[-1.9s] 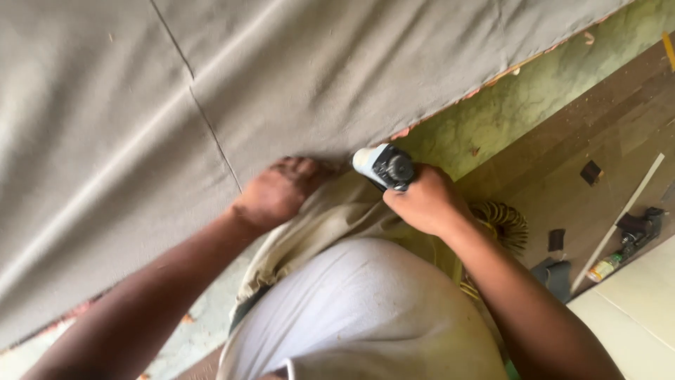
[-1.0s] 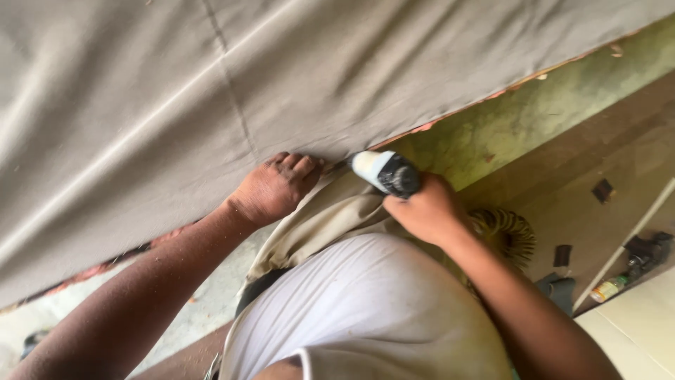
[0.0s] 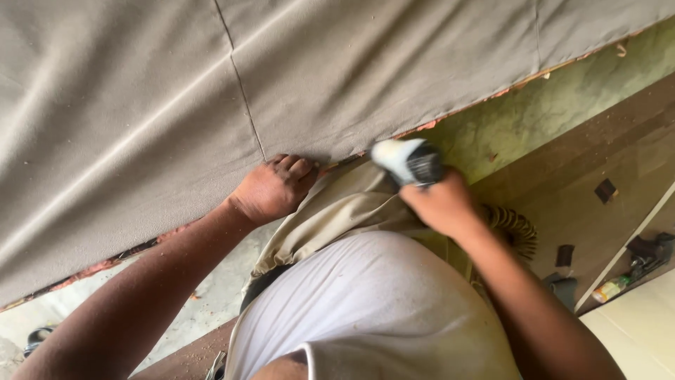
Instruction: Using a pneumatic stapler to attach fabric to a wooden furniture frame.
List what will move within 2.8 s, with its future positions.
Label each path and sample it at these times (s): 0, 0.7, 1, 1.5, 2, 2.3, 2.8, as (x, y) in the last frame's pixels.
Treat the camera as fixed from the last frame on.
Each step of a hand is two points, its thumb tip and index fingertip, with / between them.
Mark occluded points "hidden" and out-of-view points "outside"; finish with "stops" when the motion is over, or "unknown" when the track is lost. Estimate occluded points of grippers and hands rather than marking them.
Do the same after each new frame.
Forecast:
pneumatic stapler with coiled air hose: (406, 163) (447, 142) (434, 141) (499, 148) (503, 142) (494, 170) (503, 173)
grey upholstery fabric: (221, 100) (253, 84) (251, 81) (263, 77) (282, 65) (328, 34) outside
left hand: (304, 185)/(318, 170) (334, 178)/(340, 157) (334, 180)/(343, 157) (369, 171)/(375, 147) (403, 165)/(423, 125) (453, 149)/(469, 102) (551, 92)/(568, 50)
right hand: (407, 193)/(408, 187) (447, 165)/(452, 163) (440, 163)/(446, 163) (492, 164)/(490, 161) (492, 161)/(491, 158) (487, 192)/(494, 191) (484, 189)/(503, 176)

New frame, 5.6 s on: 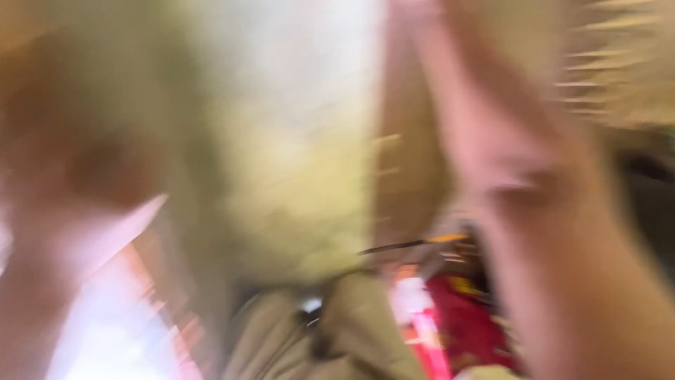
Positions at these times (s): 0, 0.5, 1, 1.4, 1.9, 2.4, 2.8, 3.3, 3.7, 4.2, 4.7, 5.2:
pneumatic stapler with coiled air hose: hidden (344, 189) outside outside outside outside outside outside outside outside outside outside

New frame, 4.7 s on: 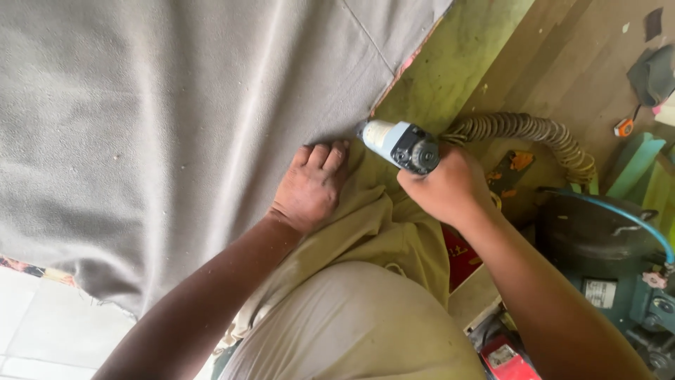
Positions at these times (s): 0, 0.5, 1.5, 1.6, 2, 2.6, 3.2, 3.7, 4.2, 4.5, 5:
pneumatic stapler with coiled air hose: (400, 146) (395, 167) (362, 194) (362, 189) (362, 206) (361, 206) (326, 237) (317, 245) (364, 215) (420, 201) (403, 200)
grey upholstery fabric: (190, 127) (187, 132) (179, 138) (176, 139) (177, 145) (182, 140) (175, 152) (184, 166) (193, 148) (195, 162) (197, 143)
left hand: (335, 178)/(344, 149) (320, 195)/(331, 162) (308, 211)/(316, 183) (310, 213)/(321, 184) (285, 235)/(295, 203) (279, 246)/(289, 217) (273, 257)/(285, 230) (254, 284)/(269, 259) (249, 282)/(261, 256) (117, 312)/(66, 313) (118, 299)/(100, 280)
right hand: (409, 166)/(419, 165) (404, 194)/(414, 193) (371, 213)/(384, 212) (372, 211)/(385, 212) (373, 229)/(385, 226) (371, 238)/(387, 240) (346, 250)/(353, 240) (336, 263)/(347, 254) (368, 249)/(380, 238) (413, 226)/(423, 223) (402, 230)/(417, 225)

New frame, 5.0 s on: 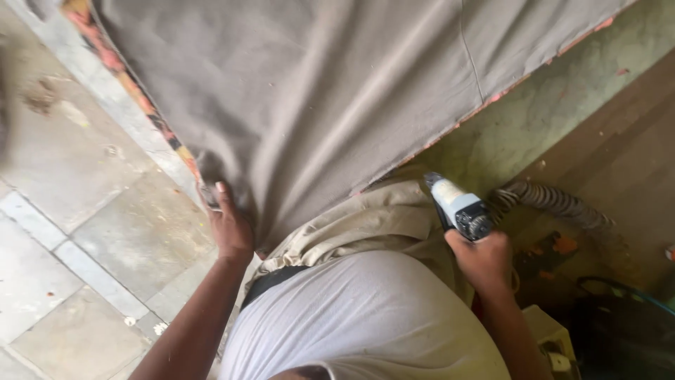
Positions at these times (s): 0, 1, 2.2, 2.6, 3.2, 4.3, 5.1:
pneumatic stapler with coiled air hose: (459, 208) (484, 215) (388, 91) (387, 102) (397, 113) (375, 122) (364, 236)
grey upholstery fabric: (322, 95) (294, 48) outside (321, 11) (302, 52) (269, 19) (268, 53)
left hand: (213, 187)/(194, 180) (95, 20)/(88, 20) outside unknown
right hand: (452, 234)/(465, 237) (475, 239)/(482, 247) (361, 118)/(386, 71) (355, 134)/(377, 95) (370, 133)/(393, 101) (368, 146)/(401, 122) (353, 262)/(370, 251)

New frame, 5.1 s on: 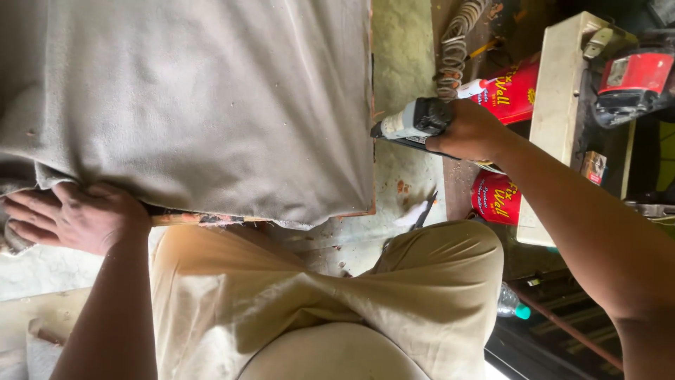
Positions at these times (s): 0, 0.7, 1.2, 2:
pneumatic stapler with coiled air hose: (415, 123) (410, 146) (416, 163) (407, 184)
grey upholstery fabric: (200, 106) (197, 115) (196, 126) (195, 125)
right hand: (431, 145)/(429, 127) (429, 165)/(432, 151) (433, 183)/(434, 170) (430, 202)/(422, 187)

